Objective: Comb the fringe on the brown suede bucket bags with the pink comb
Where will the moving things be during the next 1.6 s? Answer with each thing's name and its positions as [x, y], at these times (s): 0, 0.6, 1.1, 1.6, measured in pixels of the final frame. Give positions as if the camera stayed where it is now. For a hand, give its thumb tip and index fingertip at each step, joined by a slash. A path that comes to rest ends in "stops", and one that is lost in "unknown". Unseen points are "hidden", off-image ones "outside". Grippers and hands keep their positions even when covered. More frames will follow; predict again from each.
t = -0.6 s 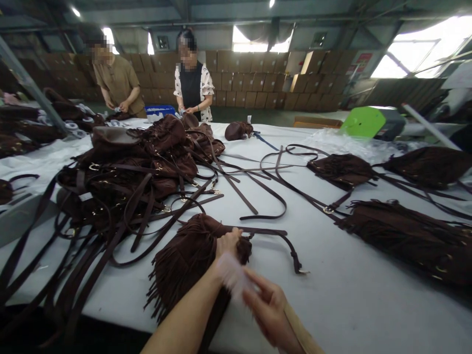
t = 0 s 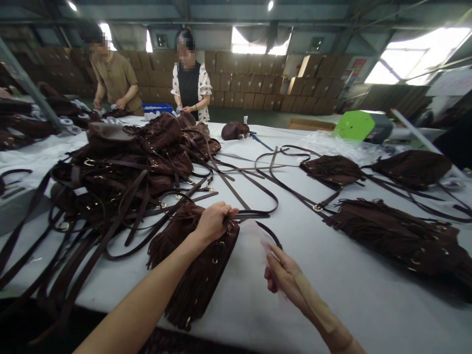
brown fringed suede bucket bag: [193, 267] [184, 265] [185, 253] [189, 255]
pink comb: [267, 258] [238, 269] [236, 243] [256, 258]
left hand: [235, 210]/[228, 220] [247, 215]/[240, 218] [233, 237]/[234, 225] [225, 226]/[227, 215]
right hand: [265, 250]/[263, 242] [220, 232]/[221, 234] [233, 228]/[223, 217] [251, 238]/[250, 225]

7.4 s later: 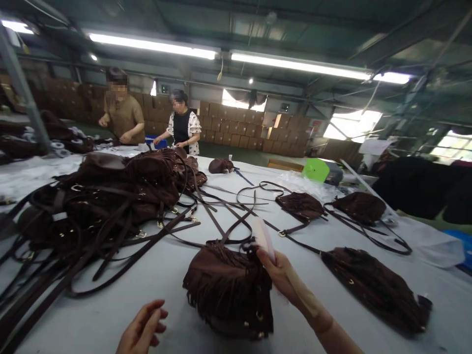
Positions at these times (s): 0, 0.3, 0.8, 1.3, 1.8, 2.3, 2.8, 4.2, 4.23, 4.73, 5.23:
brown fringed suede bucket bag: [230, 287] [218, 310] [222, 313] [203, 316] [186, 314] [193, 305] [189, 295] [169, 324] [167, 325] [154, 316] [160, 319]
pink comb: [264, 242] [300, 299] [285, 305] [267, 313] [258, 288] [213, 291] [181, 324] [186, 277] [187, 290] [186, 271] [168, 310]
left hand: [160, 306]/[162, 302] [164, 282]/[167, 280] [202, 286]/[203, 265] [168, 310]/[174, 280] [172, 282]/[177, 268] [170, 274]/[173, 274] [162, 270]/[160, 269] [176, 265]/[175, 273] [178, 264]/[176, 273] [170, 214]/[170, 202] unknown
right hand: [257, 249]/[253, 256] [285, 284]/[282, 288] [253, 296]/[249, 281] [248, 311]/[243, 297] [256, 283]/[256, 291] [214, 295]/[214, 305] [193, 336]/[187, 327] [181, 273]/[182, 261] [178, 275]/[179, 265] [179, 260]/[180, 246] [167, 297]/[167, 286]

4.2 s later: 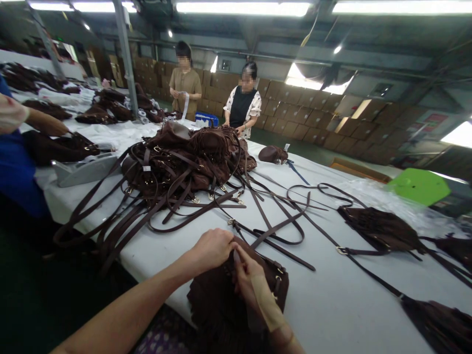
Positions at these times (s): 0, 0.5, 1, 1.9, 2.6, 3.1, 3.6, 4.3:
brown fringed suede bucket bag: [230, 295] [220, 282] [222, 285] [225, 290] [229, 263] [354, 290] [368, 312] outside
pink comb: [242, 270] [250, 254] [229, 281] [253, 253] [295, 274] [345, 299] outside outside
left hand: [236, 243]/[233, 250] [244, 194]/[243, 181] unknown
right hand: [236, 253]/[234, 243] [248, 242]/[243, 228] [232, 271]/[225, 258] [261, 259]/[254, 244] outside [377, 318]/[376, 318] outside outside

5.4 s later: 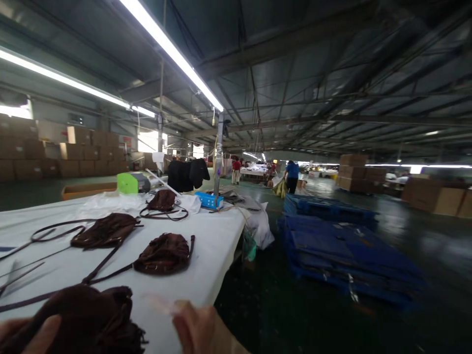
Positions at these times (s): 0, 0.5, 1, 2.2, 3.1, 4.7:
brown fringed suede bucket bag: hidden outside outside outside [47, 341] [25, 351]
pink comb: hidden [187, 298] [174, 318] hidden outside [36, 345]

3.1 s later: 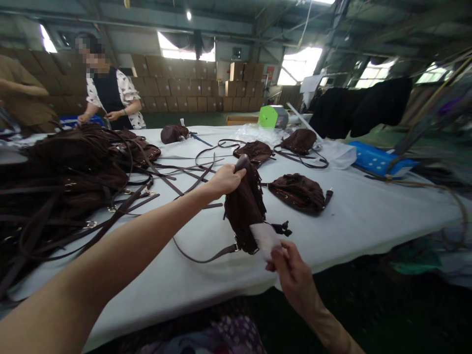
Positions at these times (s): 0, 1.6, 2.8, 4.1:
brown fringed suede bucket bag: [245, 206] [236, 203] [201, 195] [222, 223]
pink comb: [268, 244] [243, 205] [282, 215] [236, 247]
left hand: [245, 171]/[241, 181] [219, 175]/[221, 179] [175, 168]/[174, 166] [207, 199]/[210, 195]
right hand: [275, 252]/[271, 245] [250, 214]/[249, 205] [284, 234]/[283, 213] [267, 246]/[252, 244]

